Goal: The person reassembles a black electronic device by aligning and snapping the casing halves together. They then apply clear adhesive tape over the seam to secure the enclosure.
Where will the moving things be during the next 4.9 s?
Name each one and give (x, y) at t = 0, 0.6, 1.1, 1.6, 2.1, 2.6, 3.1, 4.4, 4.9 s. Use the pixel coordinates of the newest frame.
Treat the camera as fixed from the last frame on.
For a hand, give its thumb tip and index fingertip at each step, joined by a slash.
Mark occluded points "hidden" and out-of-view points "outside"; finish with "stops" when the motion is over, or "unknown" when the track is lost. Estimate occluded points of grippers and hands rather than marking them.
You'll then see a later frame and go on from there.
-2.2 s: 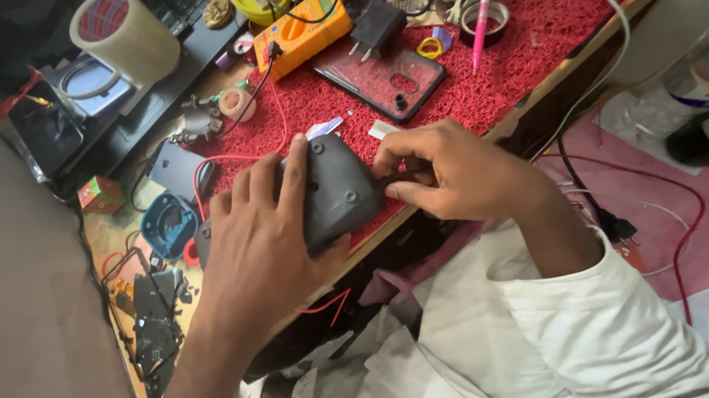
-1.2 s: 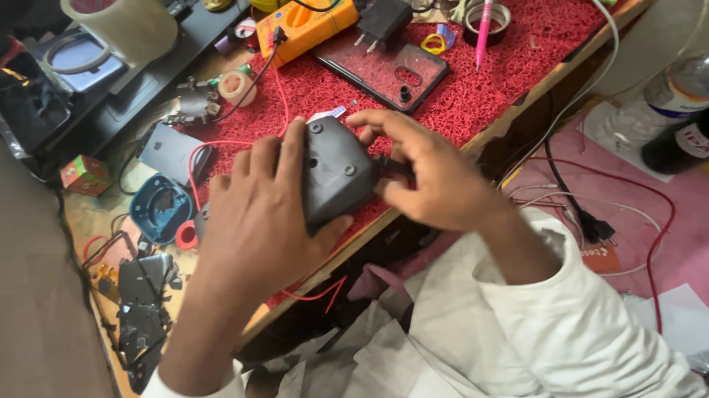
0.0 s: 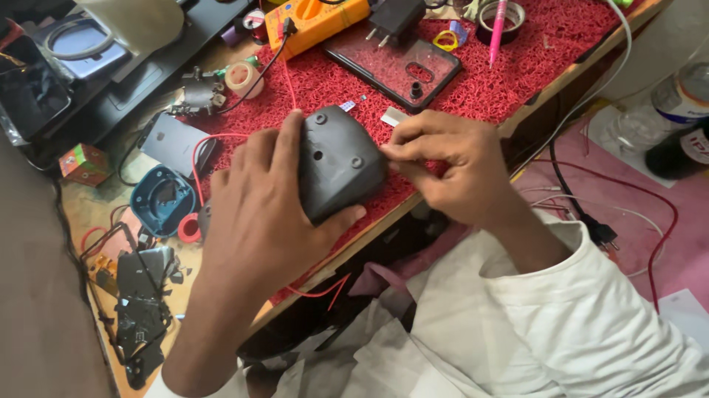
black plastic charger with cords: (306, 177) (306, 175) (309, 174) (306, 173) (293, 189) (296, 191) (299, 192) (298, 194) (311, 192)
left hand: (359, 218)/(288, 110) (360, 213)/(286, 109) (358, 214)/(285, 112) (349, 222)/(287, 113) (333, 243)/(298, 122) (342, 248)/(300, 122) (341, 246)/(302, 123) (348, 245)/(307, 124) (348, 248)/(309, 129)
right hand: (391, 160)/(386, 149) (385, 160)/(389, 148) (396, 156)/(383, 144) (401, 162)/(389, 146) (395, 191)/(384, 174) (395, 193)/(394, 179) (398, 197)/(394, 187) (312, 227)/(291, 101) (314, 178)/(324, 106)

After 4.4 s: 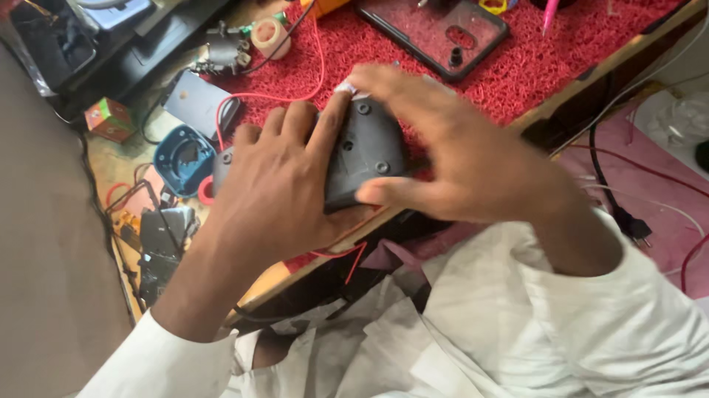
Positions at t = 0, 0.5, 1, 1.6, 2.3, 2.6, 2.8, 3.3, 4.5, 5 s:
black plastic charger with cords: (321, 160) (334, 160) (320, 161) (311, 191) (323, 177) (299, 189) (313, 185) (365, 170) (367, 249) (329, 247)
left hand: (368, 219)/(335, 85) (369, 222)/(337, 91) (336, 232)/(290, 103) (287, 268)/(205, 155) (309, 256)/(286, 244) (303, 257)/(283, 239) (320, 259)/(237, 170) (342, 250)/(264, 167) (348, 319)/(274, 222) (341, 291)/(281, 219)
right hand: (336, 197)/(324, 54) (339, 144)/(357, 65) (326, 138)/(323, 110) (315, 131)/(318, 115) (279, 144)/(316, 134) (269, 160)/(284, 144) (293, 122)/(309, 132) (368, 76)/(406, 101) (416, 273)/(378, 172) (357, 284)/(306, 177)

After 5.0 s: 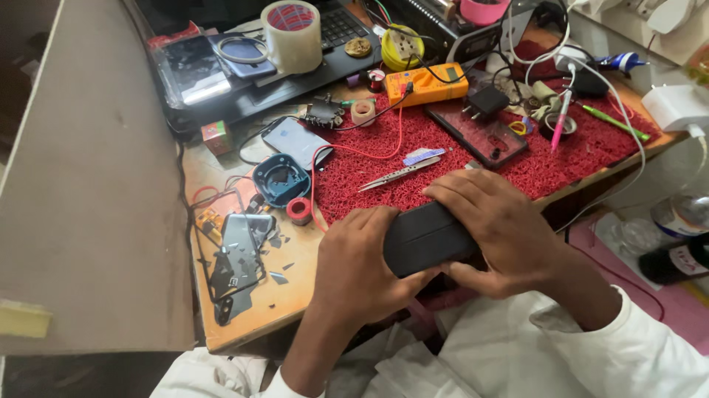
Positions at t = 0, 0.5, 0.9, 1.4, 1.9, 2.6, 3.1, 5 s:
black plastic charger with cords: (432, 237) (427, 213) (418, 211) (416, 208) (408, 197) (409, 195) (412, 201) (499, 309)
left hand: (434, 271)/(397, 216) (426, 242)/(388, 196) (390, 193)/(369, 187) (394, 194)/(370, 183) (385, 190)/(366, 181) (382, 177)/(373, 185) (388, 194)/(371, 188) (356, 372)/(336, 321)
right hand: (445, 267)/(432, 186) (445, 245)/(421, 180) (428, 208)/(405, 166) (426, 198)/(410, 169) (458, 118)/(435, 155) (449, 121)/(432, 157) (439, 162)/(434, 171) (489, 295)/(482, 230)

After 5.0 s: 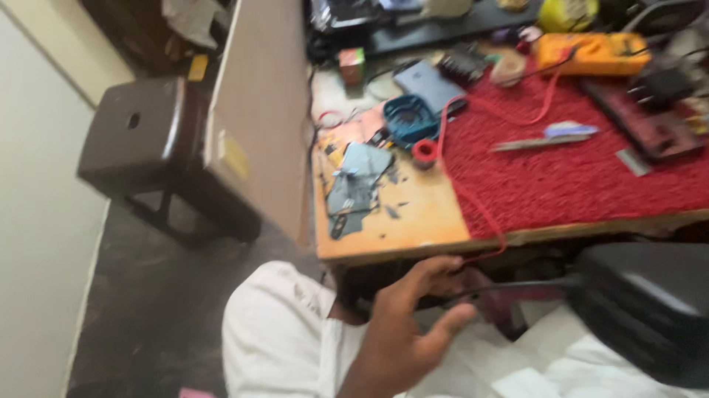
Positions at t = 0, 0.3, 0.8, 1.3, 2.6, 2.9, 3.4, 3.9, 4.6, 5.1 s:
black plastic charger with cords: (659, 310) (621, 218) (570, 171) (580, 166) (559, 177) (564, 183) (578, 176) (582, 183) (600, 197) (593, 186)
left hand: (468, 323)/(452, 269) (421, 278)/(414, 255) (460, 227)/(439, 159) (549, 160)/(534, 117) (526, 233)/(535, 141) (532, 234)/(542, 142) (549, 208)/(545, 139) (540, 218)/(547, 147) (548, 249)/(570, 200) (567, 241)/(561, 196)
right hand: (621, 297)/(643, 223) (632, 252)/(639, 163) (578, 211)/(569, 129) (582, 199)/(567, 129) (559, 214)/(553, 126) (570, 237)/(596, 170) (587, 216)/(607, 130) (571, 219)/(606, 151) outside outside

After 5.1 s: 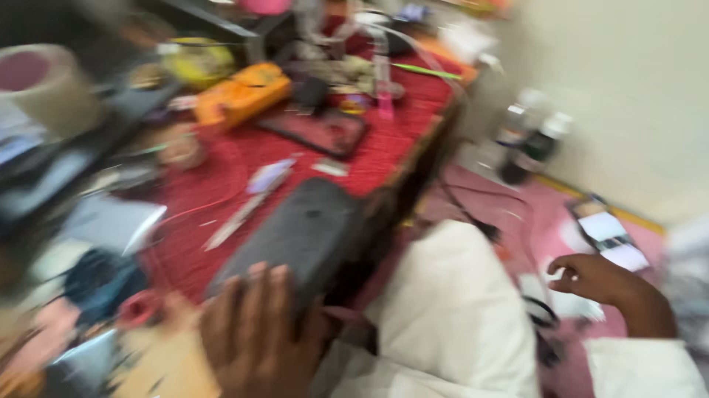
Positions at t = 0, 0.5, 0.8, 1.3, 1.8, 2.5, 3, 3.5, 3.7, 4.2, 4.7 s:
black plastic charger with cords: (286, 252) (264, 249) (256, 236) (277, 232) (269, 241) (243, 254) (258, 225) (254, 220) (258, 225) stops
large roll of clear tape: (47, 88) (47, 88) (47, 88) (47, 88) (47, 88) (36, 104) outside (420, 204) (411, 261) outside outside
left hand: (317, 295)/(277, 271) (297, 290)/(256, 265) (285, 285)/(240, 260) (288, 288)/(265, 246) (264, 296)/(240, 257) (261, 286)/(245, 260) (269, 271)/(239, 236) (272, 268)/(220, 231) (338, 333)/(278, 285) (312, 396)/(374, 358) outside/(340, 363)
right hand: (547, 282)/(547, 271) (535, 303)/(533, 291) (587, 310)/(579, 302) (524, 232)/(536, 220) (268, 183)/(260, 137) (68, 106)/(52, 77) (8, 56)/outside (461, 231)/(458, 211) (473, 281)/(455, 257) outside outside/(387, 396)

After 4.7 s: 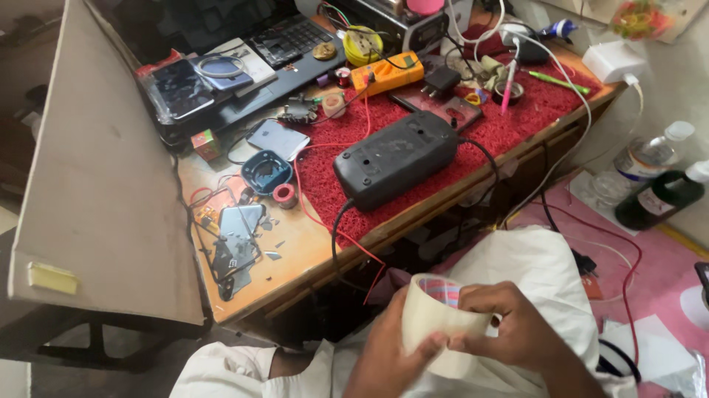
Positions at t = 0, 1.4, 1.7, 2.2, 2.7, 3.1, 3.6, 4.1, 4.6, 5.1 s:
large roll of clear tape: (445, 325) (447, 338) (444, 348) (441, 333) (453, 312) (448, 314) (429, 347) (424, 336) (419, 339) (420, 344)
left hand: (431, 332)/(427, 293) (445, 353)/(439, 309) (394, 318)/(455, 311) (414, 334)/(436, 310) (477, 363)/(435, 289) (433, 329)/(409, 283) (451, 352)/(417, 304) (418, 334)/(405, 282) (415, 322)/(405, 289) (429, 334)/(401, 295)
right hand: (457, 353)/(460, 329) (460, 352)/(447, 328) (481, 385)/(459, 351) (494, 362)/(461, 337) (486, 349)/(461, 313) (481, 360)/(457, 308) (430, 397)/(425, 304) (446, 346)/(436, 290) (454, 369)/(437, 308) (461, 379)/(439, 321)

